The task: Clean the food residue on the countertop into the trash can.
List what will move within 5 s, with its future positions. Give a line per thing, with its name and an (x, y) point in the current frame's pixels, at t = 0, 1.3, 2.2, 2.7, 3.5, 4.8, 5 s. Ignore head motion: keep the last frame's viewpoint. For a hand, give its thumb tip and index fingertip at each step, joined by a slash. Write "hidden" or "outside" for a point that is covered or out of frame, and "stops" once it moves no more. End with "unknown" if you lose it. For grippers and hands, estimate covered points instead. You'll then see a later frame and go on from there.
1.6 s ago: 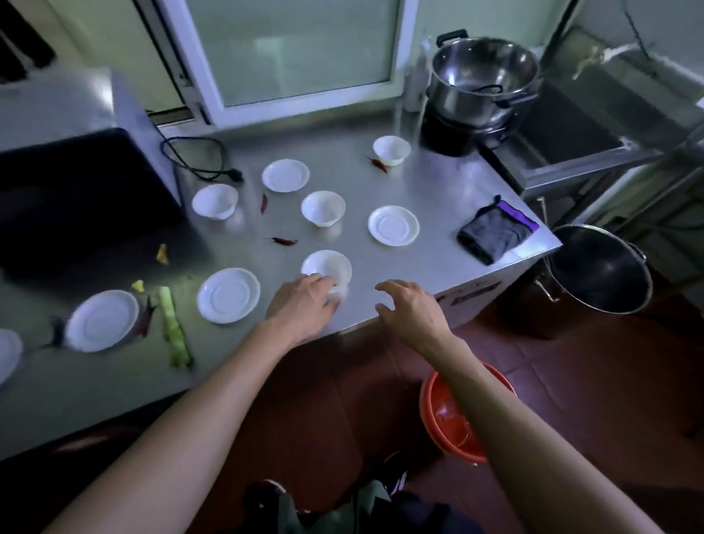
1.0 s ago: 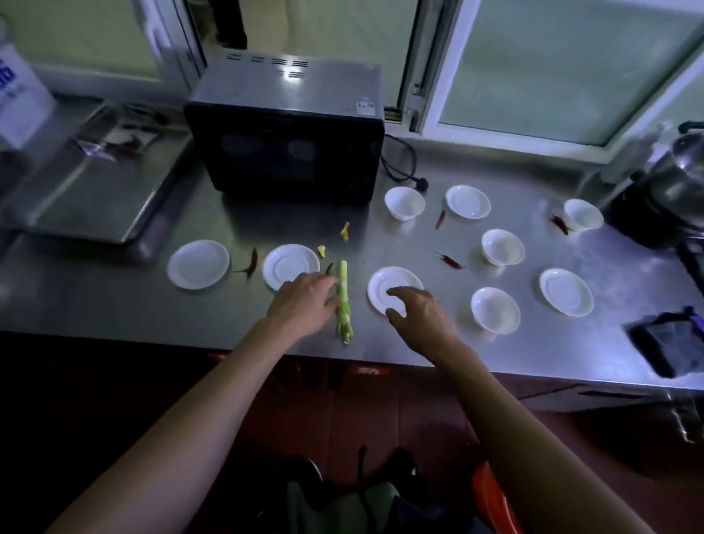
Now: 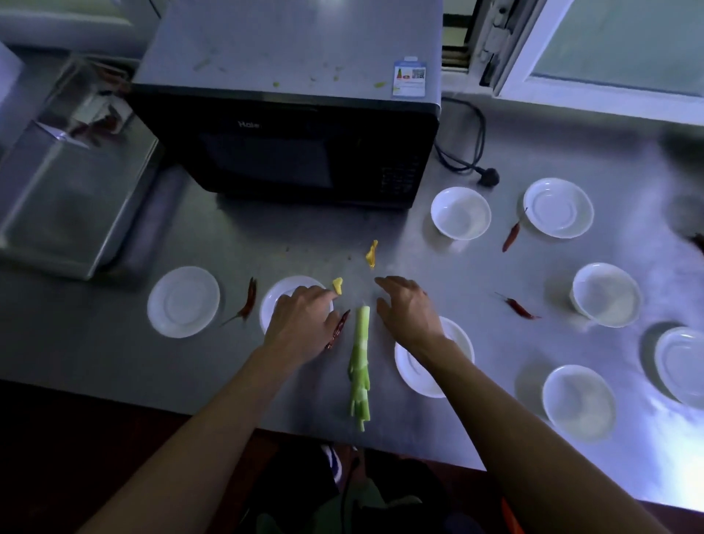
small yellow food scrap: (338, 285) (340, 286) (446, 331) outside outside outside outside
long yellow food scrap: (372, 254) (376, 265) (479, 352) outside outside outside outside
left hand: (334, 308)/(334, 296) (334, 289)/(335, 287) (442, 334)/(447, 330) outside outside outside outside
right hand: (385, 300)/(379, 279) (385, 272)/(382, 263) (485, 364)/(483, 357) outside outside outside outside

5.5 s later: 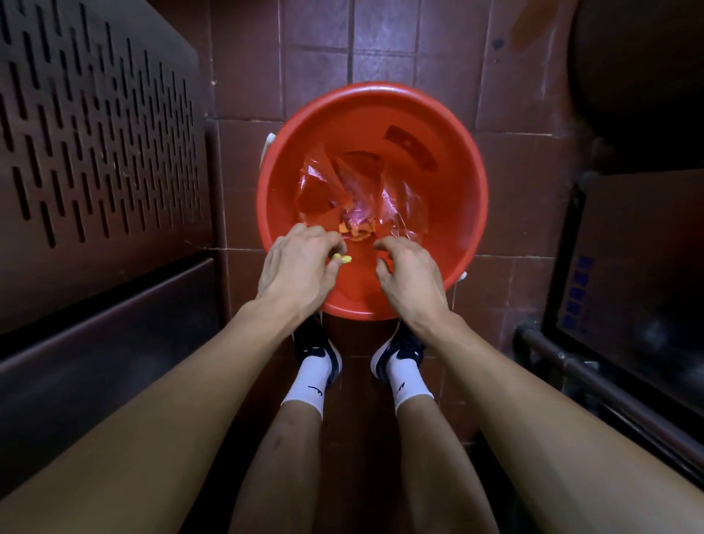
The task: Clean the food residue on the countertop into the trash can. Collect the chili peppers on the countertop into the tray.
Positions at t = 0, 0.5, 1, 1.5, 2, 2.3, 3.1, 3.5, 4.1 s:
left hand: (339, 256)/(342, 250) (347, 264)/(345, 250) (309, 286)/(297, 239) unknown
right hand: (382, 261)/(375, 244) (398, 266)/(391, 248) (457, 289)/(442, 242) unknown

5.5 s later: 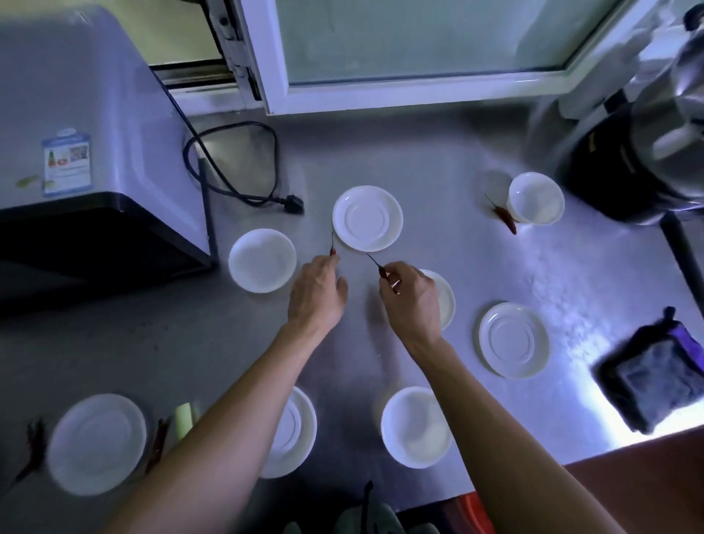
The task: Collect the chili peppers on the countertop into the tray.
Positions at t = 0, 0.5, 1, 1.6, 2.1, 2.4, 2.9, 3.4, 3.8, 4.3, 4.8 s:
dried red chili pepper: (387, 276) (390, 252) (390, 248) (279, 315) outside outside outside outside outside outside outside
dried red chili pepper: (332, 253) (334, 252) (339, 258) (218, 352) outside outside outside outside outside outside outside
left hand: (340, 278)/(335, 260) (332, 257)/(334, 255) (341, 260)/(347, 258) (218, 372)/(218, 360) outside outside outside outside outside outside outside
right hand: (389, 280)/(386, 277) (397, 254)/(394, 252) (401, 253)/(397, 249) (278, 332)/(277, 330) outside outside outside outside outside outside outside

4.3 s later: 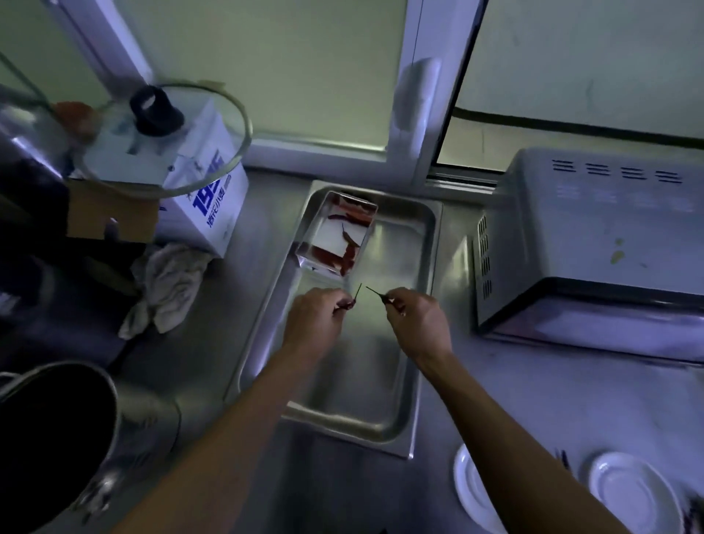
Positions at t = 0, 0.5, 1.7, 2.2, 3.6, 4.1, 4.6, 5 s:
dried red chili pepper: (387, 299) (378, 238) (345, 221) (334, 226) hidden hidden hidden hidden
dried red chili pepper: (347, 304) (336, 232) hidden hidden hidden hidden hidden hidden
curved red chili pepper: (564, 460) (564, 460) (564, 460) (564, 460) (564, 460) (564, 460) (569, 493) (565, 490)
left hand: (342, 308)/(351, 299) (332, 235)/(341, 228) (316, 235)/(322, 227) (312, 238)/(314, 228) (518, 470)/(520, 448) (578, 498)/(583, 493) (572, 483)/(581, 495) (566, 488)/(566, 486)
right hand: (391, 304)/(386, 299) (381, 241)/(375, 240) (346, 224)/(343, 221) (341, 226)/(335, 227) (570, 506)/(567, 481) outside outside outside

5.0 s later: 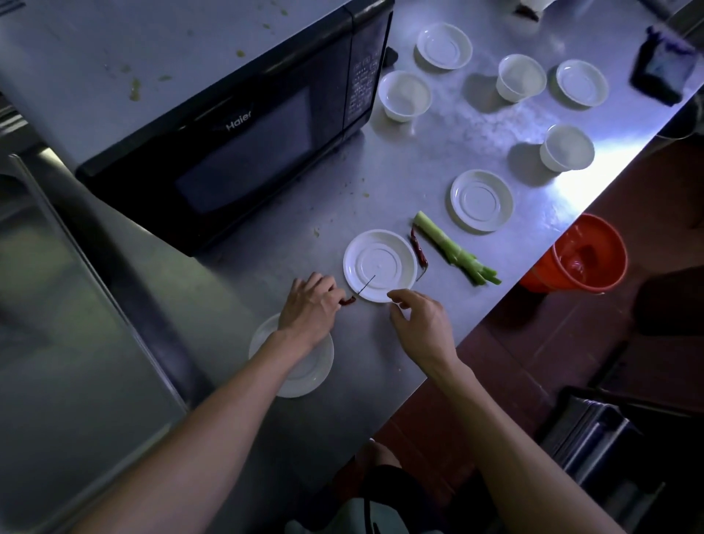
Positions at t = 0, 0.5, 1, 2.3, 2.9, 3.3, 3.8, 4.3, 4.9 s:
curved red chili pepper: (347, 301) (372, 276) (398, 246) (284, 274) outside outside outside outside hidden
dark wrinkled red chili pepper: (418, 248) (418, 248) (414, 240) (319, 252) (103, 323) outside outside outside outside
left hand: (338, 303)/(340, 300) (360, 284)/(362, 282) (385, 258)/(391, 249) (275, 289)/(277, 282) (11, 394)/(9, 381) outside outside outside outside
right hand: (395, 307)/(391, 294) (427, 279)/(423, 267) (432, 247)/(424, 250) (339, 252)/(326, 251) (106, 331)/(94, 331) outside outside outside outside

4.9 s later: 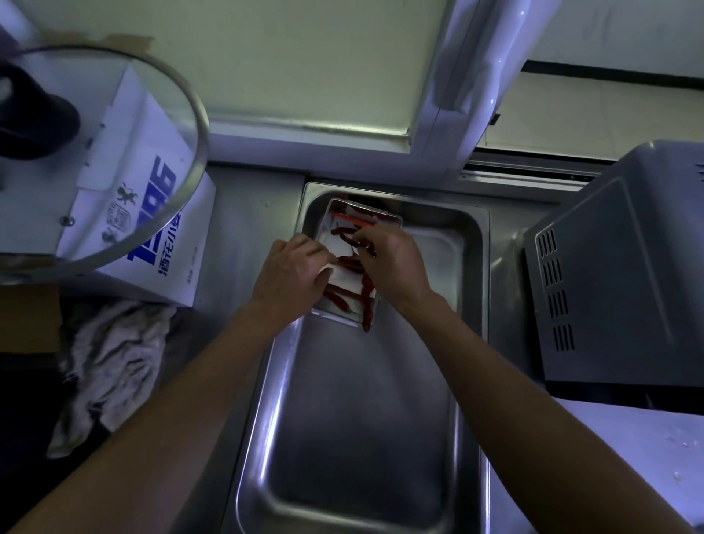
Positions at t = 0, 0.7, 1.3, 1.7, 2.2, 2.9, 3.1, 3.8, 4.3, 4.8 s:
left hand: (325, 269)/(328, 260) (333, 279)/(333, 263) (427, 395)/(425, 358) outside/(602, 508) outside outside outside outside outside outside
right hand: (365, 249)/(354, 238) (371, 260)/(364, 253) (488, 426)/(484, 399) outside outside outside outside outside outside outside

